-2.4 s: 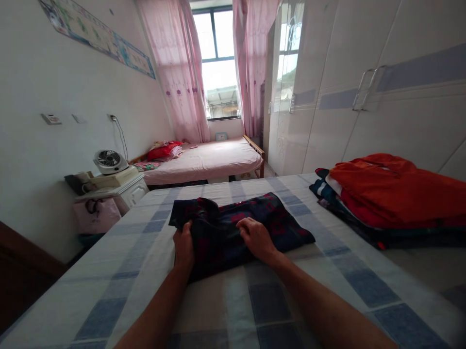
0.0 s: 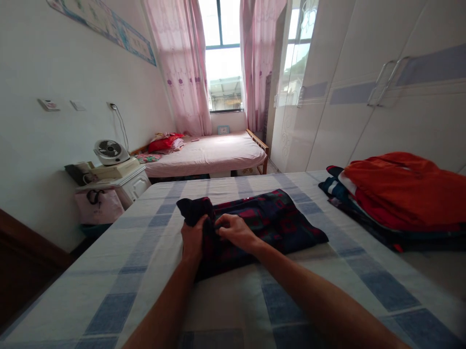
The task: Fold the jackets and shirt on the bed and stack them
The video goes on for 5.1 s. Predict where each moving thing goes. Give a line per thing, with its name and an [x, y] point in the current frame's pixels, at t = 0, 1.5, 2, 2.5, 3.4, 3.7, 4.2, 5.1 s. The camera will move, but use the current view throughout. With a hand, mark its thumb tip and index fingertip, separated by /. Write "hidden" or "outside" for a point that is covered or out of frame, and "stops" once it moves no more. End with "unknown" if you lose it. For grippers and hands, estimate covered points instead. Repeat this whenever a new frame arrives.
dark navy and red patterned shirt: [248, 230] [227, 230] [225, 229] [228, 226] [269, 227] [268, 227] [266, 225] [304, 199]
right hand: [219, 231]/[214, 228] [176, 244]/[163, 219] [195, 238]/[196, 220] [197, 247]/[197, 226] [317, 203]/[311, 200] [314, 210]/[317, 199] [257, 270]/[252, 237] [343, 180]/[335, 174]

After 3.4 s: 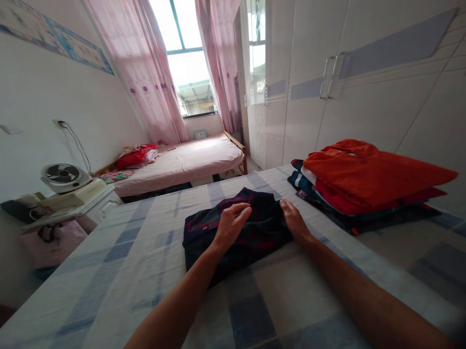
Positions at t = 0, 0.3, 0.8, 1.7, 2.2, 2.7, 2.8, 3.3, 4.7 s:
dark navy and red patterned shirt: [237, 236] [236, 236] [233, 234] [250, 207] [231, 215] [217, 241] [222, 249] [230, 246] [225, 248]
left hand: [251, 210]/[250, 206] [196, 216]/[192, 210] [199, 245]/[176, 230] [200, 207]/[201, 207] [185, 153]/[188, 159] [174, 287]/[196, 279] [169, 299]/[189, 290] [189, 221]/[189, 227] [185, 255]/[183, 249]
right hand: [281, 201]/[278, 198] [278, 209]/[281, 197] [219, 292]/[213, 254] [282, 183]/[274, 177] [256, 146]/[252, 138] [284, 249]/[269, 250] [287, 260]/[272, 257] [252, 203]/[253, 197] [269, 246]/[267, 234]

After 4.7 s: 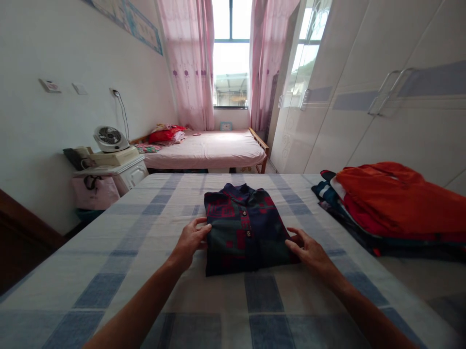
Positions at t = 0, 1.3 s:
dark navy and red patterned shirt: [246, 230] [243, 251]
left hand: [214, 225]/[210, 221] [200, 269]/[201, 248]
right hand: [287, 240]/[285, 230] [302, 271]/[291, 256]

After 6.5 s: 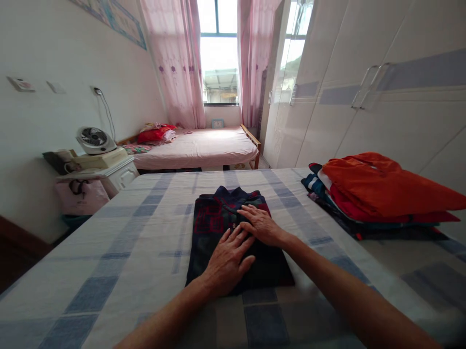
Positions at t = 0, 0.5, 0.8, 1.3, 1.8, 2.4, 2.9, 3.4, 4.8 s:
dark navy and red patterned shirt: [234, 238] [230, 242] [228, 241] [228, 241] [215, 242] [213, 243] [225, 239] [232, 230] [234, 233]
left hand: [254, 262]/[258, 239] [194, 245]/[195, 236] [203, 249]/[201, 243] [203, 260]/[206, 239] [202, 279]/[204, 245] [197, 284]/[197, 255] [191, 273]/[188, 245] unknown
right hand: [243, 223]/[239, 211] [220, 228]/[214, 223] [204, 217]/[200, 209] [205, 208]/[198, 205] [220, 193]/[221, 189] [217, 190]/[219, 186] [198, 201]/[196, 191] [207, 201]/[209, 191] [398, 196]/[427, 193]

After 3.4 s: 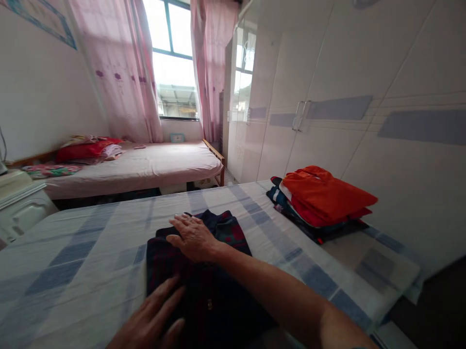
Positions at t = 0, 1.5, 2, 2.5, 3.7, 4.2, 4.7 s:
dark navy and red patterned shirt: [204, 276] [186, 232] stops
orange jacket: [324, 191] [324, 191] [326, 191] [319, 178] [199, 252] [199, 223] [189, 261]
right hand: [166, 241]/[169, 224] [340, 202]/[355, 197] [347, 199]/[355, 201] [324, 179]/[330, 179] [212, 252]/[215, 226] [234, 199]/[208, 195] [195, 269]/[194, 224]

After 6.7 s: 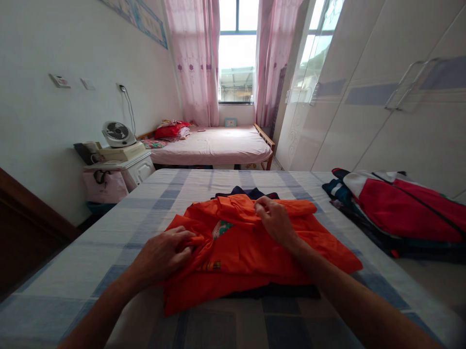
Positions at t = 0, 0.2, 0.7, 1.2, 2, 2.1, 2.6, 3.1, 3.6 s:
left hand: [194, 245]/[201, 243] [204, 216]/[204, 211] [216, 213]/[221, 209] [208, 223]/[214, 228] [222, 231]/[214, 243] [222, 229]/[213, 241] [225, 214]/[220, 228] [229, 214]/[227, 211] [189, 253]/[181, 226]
right hand: [257, 206]/[252, 210] [251, 212]/[251, 202] [248, 206]/[243, 208] [302, 213]/[300, 218] [299, 300]/[277, 272] [293, 288]/[274, 268] [284, 258]/[270, 251] [301, 226]/[297, 227] [253, 225]/[249, 211]

